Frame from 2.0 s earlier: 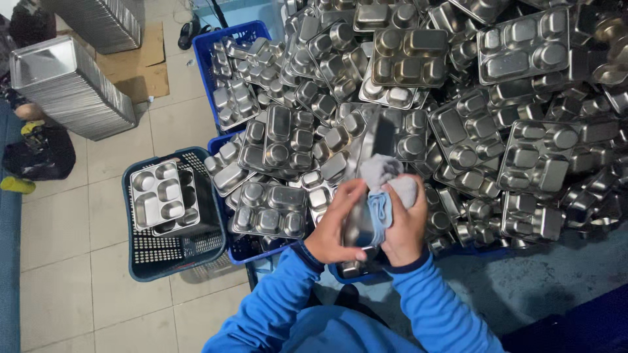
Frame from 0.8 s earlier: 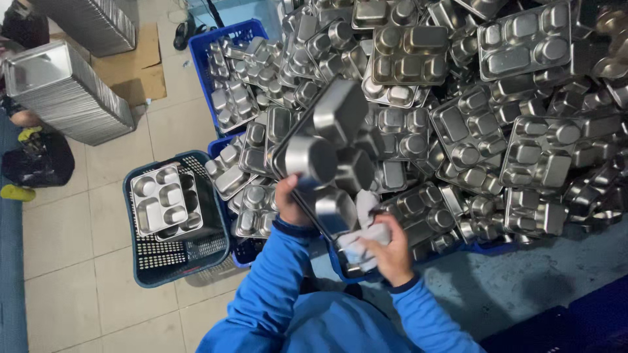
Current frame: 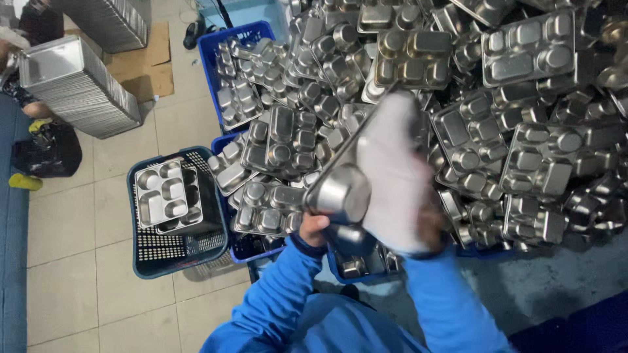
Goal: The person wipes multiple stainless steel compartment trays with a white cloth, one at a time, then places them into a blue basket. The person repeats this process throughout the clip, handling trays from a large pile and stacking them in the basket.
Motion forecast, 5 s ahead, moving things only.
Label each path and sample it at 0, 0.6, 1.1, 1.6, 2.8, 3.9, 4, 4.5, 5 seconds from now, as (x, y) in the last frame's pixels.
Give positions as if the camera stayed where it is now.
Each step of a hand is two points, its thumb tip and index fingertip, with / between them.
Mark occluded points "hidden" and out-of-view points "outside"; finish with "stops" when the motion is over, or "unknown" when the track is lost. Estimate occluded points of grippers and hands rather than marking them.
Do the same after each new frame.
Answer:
steel compartment tray: (355, 172) (337, 177) (349, 174) (289, 163) (311, 179) (332, 201) (335, 205) (306, 196) (359, 218)
white cloth: (394, 176) (384, 254) (362, 236) (361, 240) (342, 212) (382, 214) (374, 218) (371, 245) (421, 217)
left hand: (315, 215)/(335, 176) (283, 201)/(306, 173) (314, 221)/(331, 189) (244, 210)/(264, 172) (249, 212)/(278, 178) (287, 236)/(313, 204) (296, 241)/(317, 199) (249, 210)/(279, 186) (278, 275)/(318, 213)
right hand: (373, 221)/(386, 174) (403, 276)/(390, 241) (364, 278)/(356, 234) (372, 247)/(360, 220) (352, 252)/(325, 219) (378, 215)/(383, 191) (369, 220)/(370, 201) (377, 242)/(372, 230) (444, 199)/(433, 177)

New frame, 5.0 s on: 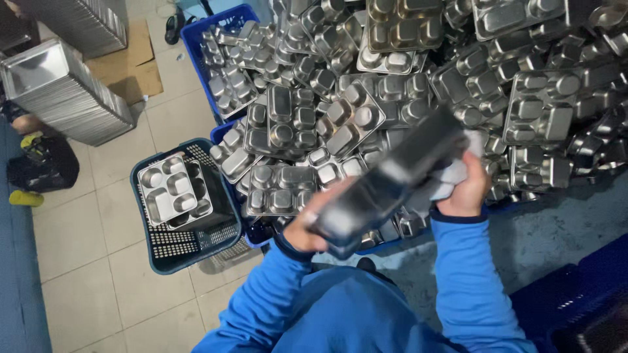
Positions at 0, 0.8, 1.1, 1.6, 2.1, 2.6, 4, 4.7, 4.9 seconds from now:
steel compartment tray: (388, 181) (352, 202) (296, 179) (319, 143) (341, 151) (341, 144) (327, 165) (352, 140) (333, 158)
white cloth: (446, 176) (396, 146) (409, 180) (371, 181) (386, 199) (386, 199) (399, 172) (344, 214) (428, 143)
left hand: (319, 242)/(348, 180) (319, 249)/(339, 183) (223, 223)/(245, 170) (237, 183)/(262, 145) (344, 246)/(368, 189) (278, 187)/(293, 164) (271, 170)/(297, 155) (299, 177)/(301, 141) (286, 192)/(290, 154)
right hand: (471, 155)/(456, 135) (413, 115)/(398, 109) (413, 160)/(404, 140) (384, 183)/(378, 167) (402, 175)/(379, 172) (380, 183)/(384, 177) (370, 191)/(357, 172) (360, 201)/(351, 190) (417, 166)/(418, 150)

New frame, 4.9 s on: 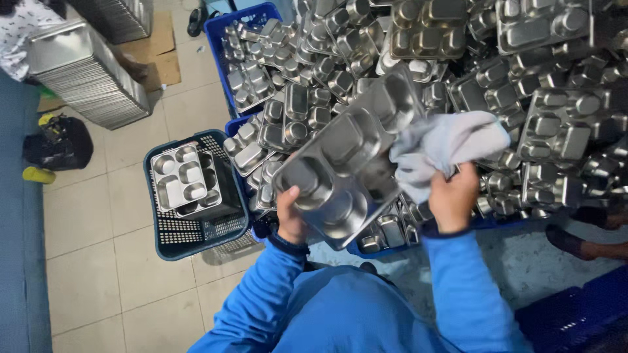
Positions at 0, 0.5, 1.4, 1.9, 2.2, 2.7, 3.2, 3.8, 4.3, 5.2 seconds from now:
steel compartment tray: (348, 159) (362, 177) (365, 203) (331, 195) (312, 207) (337, 175) (386, 160) (388, 201) (301, 199) (149, 150)
white cloth: (444, 149) (399, 178) (405, 195) (360, 195) (353, 207) (450, 180) (428, 183) (465, 171) (361, 243) (208, 188)
left hand: (300, 190)/(305, 153) (306, 197)/(319, 172) (321, 206)/(334, 172) (316, 202)/(330, 168) (303, 201)/(327, 174) (308, 177)/(323, 158) (329, 168)/(337, 152) (333, 195)/(340, 184) (267, 206)/(261, 202) (169, 199)/(172, 197)
right hand: (431, 171)/(433, 156) (398, 190)/(400, 187) (410, 191)/(404, 179) (334, 219)/(358, 182) (348, 200)/(350, 190) (439, 199)/(468, 180) (431, 190)/(437, 171) (462, 183)/(470, 160) (349, 218)/(351, 215) (196, 171)/(205, 173)

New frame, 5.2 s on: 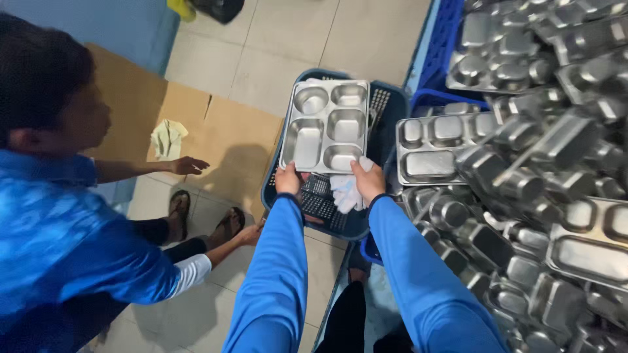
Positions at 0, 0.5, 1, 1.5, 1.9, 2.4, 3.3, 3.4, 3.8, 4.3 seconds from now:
steel compartment tray: (327, 126) (329, 106) outside stops
white cloth: (349, 189) (344, 172) (350, 222) (345, 244) (334, 292) (324, 340) outside outside outside outside
dark teal plastic basket: (336, 155) (336, 155) (340, 142) (332, 168) (310, 201) (279, 271) outside stops
left hand: (292, 159)/(295, 155) (335, 183)/(334, 160) (336, 222)/(332, 213) (333, 251)/(325, 240) (322, 292)/(311, 280) outside outside outside outside outside
right hand: (351, 161)/(354, 163) (345, 180)/(347, 155) (339, 227)/(340, 215) (339, 254)/(338, 241) (327, 306)/(324, 283) (328, 342)/(331, 320) outside outside outside outside

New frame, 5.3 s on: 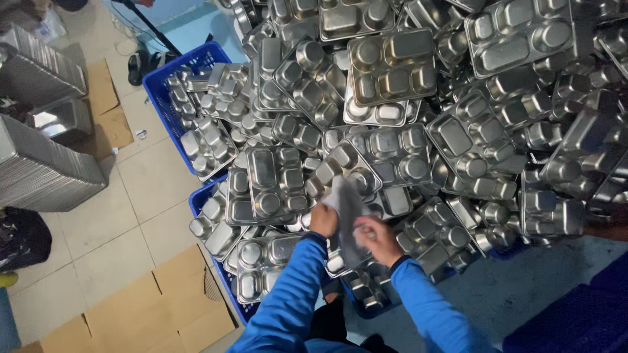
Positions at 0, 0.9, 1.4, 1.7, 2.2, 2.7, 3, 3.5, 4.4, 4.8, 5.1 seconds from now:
white cloth: (345, 216) (381, 174) (360, 177) (355, 189) (388, 196) (395, 286) (388, 276) (410, 329) (444, 318) (478, 286) (515, 326)
steel compartment tray: (339, 175) (340, 173) (336, 180) (327, 194) (365, 224) (373, 279) (368, 294) (375, 251) (385, 265) (407, 309) (399, 295)
left hand: (333, 208)/(332, 191) (369, 189)/(359, 176) (352, 200)/(340, 181) (336, 192)/(323, 179) (353, 240)/(352, 228) (375, 324)/(375, 283) (365, 310)/(372, 278) (357, 300)/(371, 276) outside/(389, 305) outside/(386, 319) outside/(365, 315)
right hand: (360, 231)/(359, 224) (371, 170)/(386, 160) (360, 177)/(366, 168) (366, 184)/(363, 177) (394, 232)/(377, 213) (387, 306)/(389, 272) (385, 324)/(394, 289) outside/(413, 318) (457, 298)/(453, 281) (486, 317)/(480, 297) (534, 348)/(525, 315)

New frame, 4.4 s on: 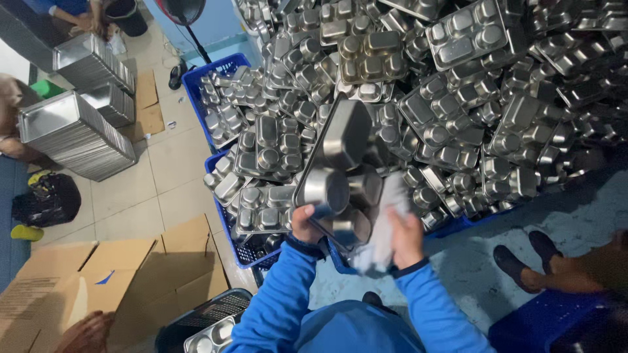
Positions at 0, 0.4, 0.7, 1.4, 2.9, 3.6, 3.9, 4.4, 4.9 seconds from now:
white cloth: (385, 226) (400, 181) (418, 197) (404, 186) (336, 173) (366, 130) (348, 203) (385, 133) (362, 172)
steel compartment tray: (339, 172) (352, 203) (349, 197) (376, 194) (308, 121) (340, 118) (361, 107) (347, 126) (343, 135)
left hand: (312, 210)/(335, 189) (303, 212)/(329, 190) (292, 213)/(316, 191) (376, 272)/(390, 200) (307, 185)/(307, 148) (309, 133)/(313, 128) (336, 135)/(329, 114) (304, 148)/(313, 133) (305, 158)/(313, 145)
right hand: (393, 205)/(394, 200) (405, 204)/(402, 190) (429, 211)/(426, 191) (410, 176)/(414, 158) (338, 150)/(335, 152) (368, 174)/(358, 152) (346, 182)/(338, 172) (383, 131)/(389, 117) (369, 157)/(366, 145)

